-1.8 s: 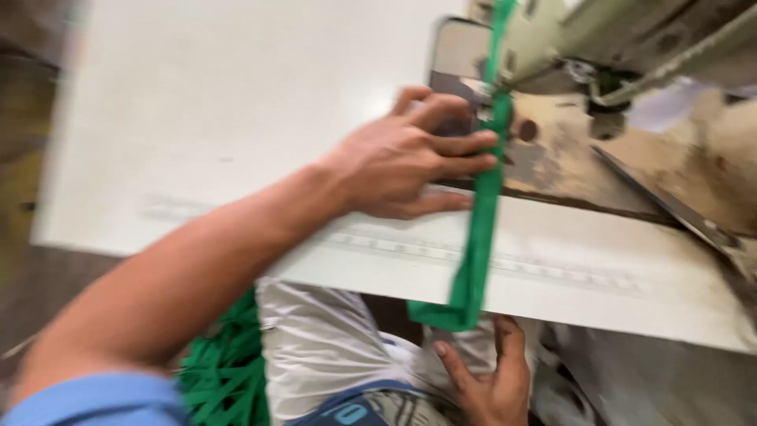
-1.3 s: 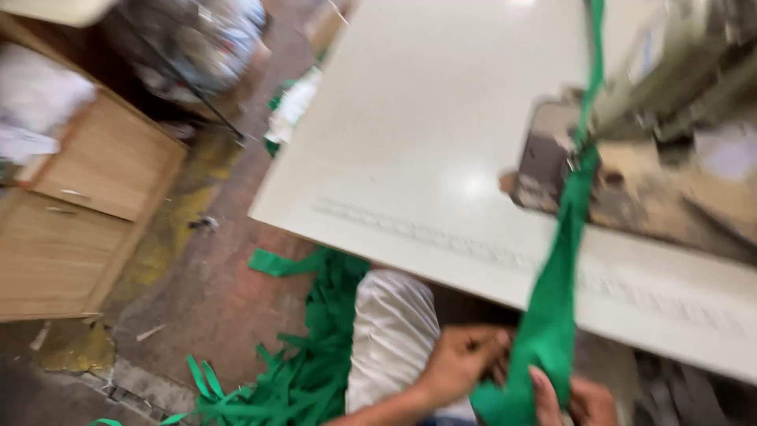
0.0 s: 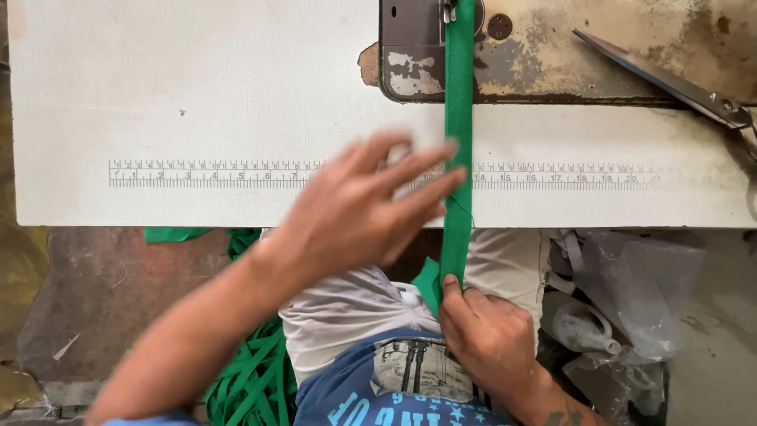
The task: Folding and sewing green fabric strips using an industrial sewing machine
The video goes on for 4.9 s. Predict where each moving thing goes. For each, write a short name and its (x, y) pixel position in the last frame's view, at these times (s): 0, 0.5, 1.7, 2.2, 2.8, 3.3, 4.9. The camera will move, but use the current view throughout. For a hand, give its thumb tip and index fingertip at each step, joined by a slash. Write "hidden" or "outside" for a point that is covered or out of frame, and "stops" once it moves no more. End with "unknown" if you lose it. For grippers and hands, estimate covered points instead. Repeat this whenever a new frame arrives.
green fabric strip: (458, 160) (464, 113) (460, 115) (454, 169) (459, 182) (461, 166) (461, 78)
left hand: (441, 214)/(460, 183) (434, 204)/(461, 163) (437, 117)/(457, 56) (413, 251)/(426, 245) (457, 253)/(451, 265) (438, 262)/(449, 249) (439, 110)/(469, 61)
right hand: (444, 294)/(448, 289) (449, 208)/(455, 123) (505, 327)/(523, 301) (451, 294)/(465, 292) (460, 301)/(475, 298) (447, 300)/(450, 280) (517, 257)/(513, 246)

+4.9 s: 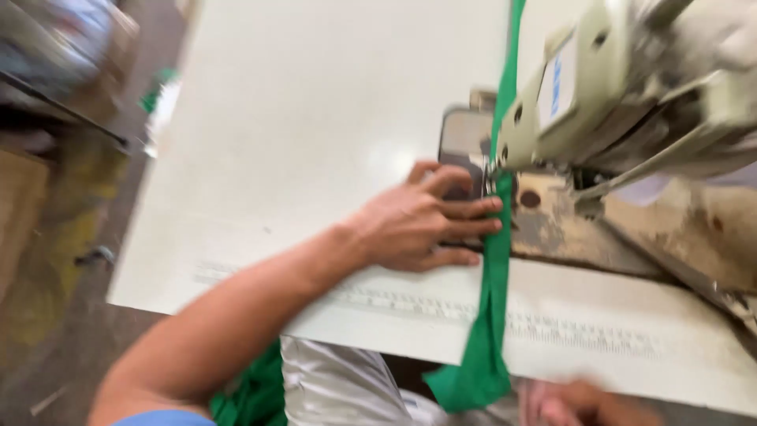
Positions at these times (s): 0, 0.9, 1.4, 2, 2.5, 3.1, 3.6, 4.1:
green fabric strip: (497, 243) (488, 328) (486, 333) (487, 299) (492, 288) (493, 264) (495, 264) (486, 318)
left hand: (477, 267)/(503, 228) (463, 400)/(479, 420) (482, 407)/(474, 420) (456, 379)/(467, 368) (470, 346)/(499, 303) (467, 286)/(495, 248) (475, 272)/(502, 230) (457, 397)/(472, 404)
right hand: (533, 393)/(530, 379) outside outside outside (495, 339)/(521, 285) (490, 290)/(497, 218) (476, 419)/(502, 383) outside

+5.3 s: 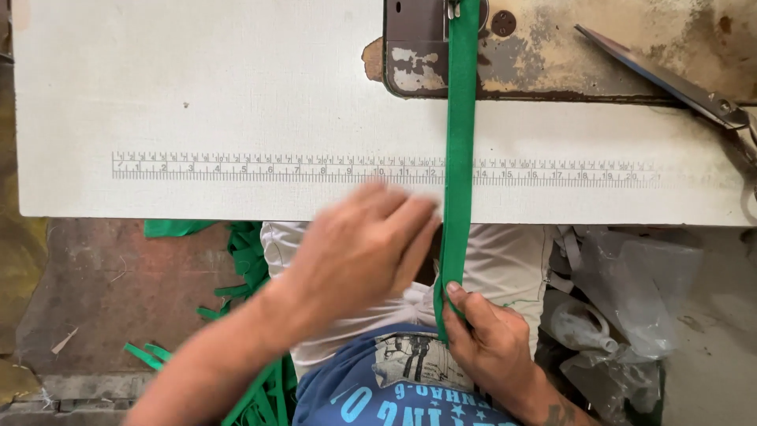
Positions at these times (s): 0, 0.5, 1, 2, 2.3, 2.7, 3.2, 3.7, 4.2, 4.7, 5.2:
green fabric strip: (459, 166) (464, 118) (464, 107) (465, 154) (467, 158) (463, 157) (464, 150) (466, 136) (466, 114) (464, 85) (460, 97)
left hand: (440, 224)/(449, 211) (439, 208)/(471, 165) (437, 152)/(468, 116) (418, 233)/(426, 227) (451, 245)/(451, 280) (451, 249)/(452, 258) (444, 262)/(440, 281) (448, 191)/(474, 137) (441, 164)/(468, 117) (446, 112)/(466, 64) (450, 160)/(455, 100)
right hand: (447, 307)/(451, 296) (460, 192)/(473, 118) (464, 152)/(465, 70) (469, 270)/(490, 281) (465, 274)/(478, 277) (458, 274)/(473, 275) (461, 284)/(454, 264) (461, 280)/(462, 246) (459, 181)/(461, 80) (461, 129)/(465, 27) (455, 199)/(473, 183)

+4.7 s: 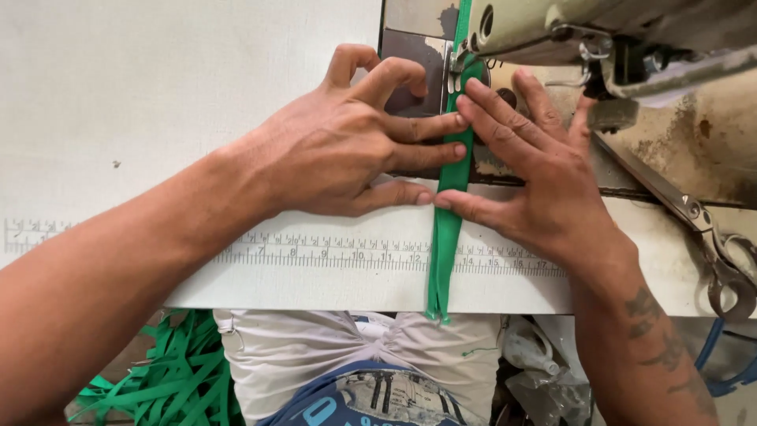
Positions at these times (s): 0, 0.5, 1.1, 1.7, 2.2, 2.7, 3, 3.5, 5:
green fabric strip: (455, 166) (453, 186) (460, 192) (458, 188) (464, 172) (467, 125) (462, 129) (463, 134) (457, 136)
left hand: (436, 201)/(460, 143) (435, 248)/(444, 182) (424, 341)/(435, 278) (414, 367)/(429, 313) (429, 223)/(460, 157) (441, 191)/(459, 138) (429, 198)/(455, 134) (428, 261)/(443, 207) (424, 158)/(404, 150)
right hand: (445, 203)/(463, 103) (436, 293)/(459, 285) (448, 288)/(456, 291) (441, 286)/(450, 289) (442, 266)/(459, 273) (440, 211)/(454, 222) (444, 237)/(471, 188) (462, 228)/(470, 226) (449, 235)/(458, 215)

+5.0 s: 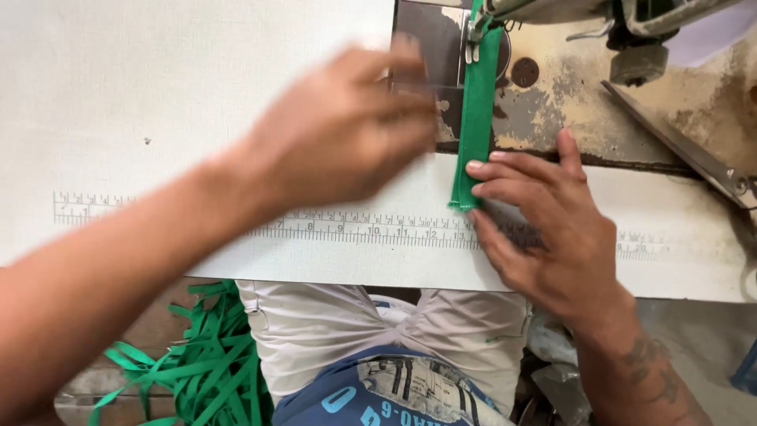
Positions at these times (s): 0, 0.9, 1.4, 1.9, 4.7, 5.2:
green fabric strip: (477, 112) (480, 118) (482, 94) (478, 89) outside (503, 35)
left hand: (440, 135)/(420, 129) (425, 255)/(448, 225) unknown
right hand: (468, 217)/(477, 196) (461, 230)/(459, 195) (463, 224)/(452, 174) (460, 212)/(458, 168) (476, 144)/(477, 78) unknown

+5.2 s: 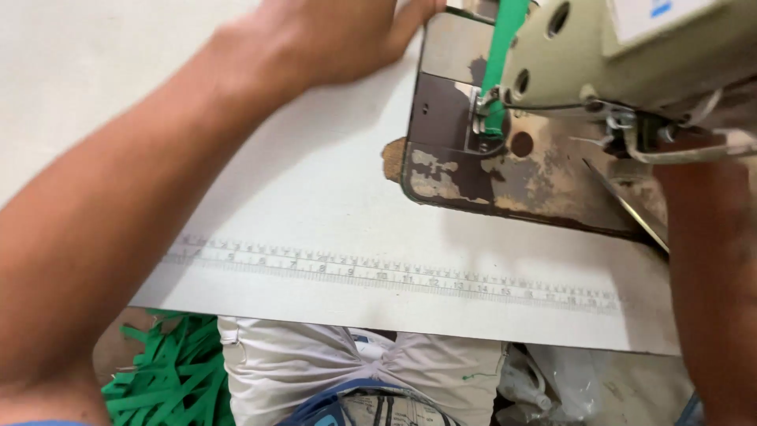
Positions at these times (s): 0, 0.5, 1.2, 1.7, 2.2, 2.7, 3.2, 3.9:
green fabric strip: (506, 104) (508, 120) (516, 128) (512, 122) (507, 125) (501, 123) (500, 115) (529, 109)

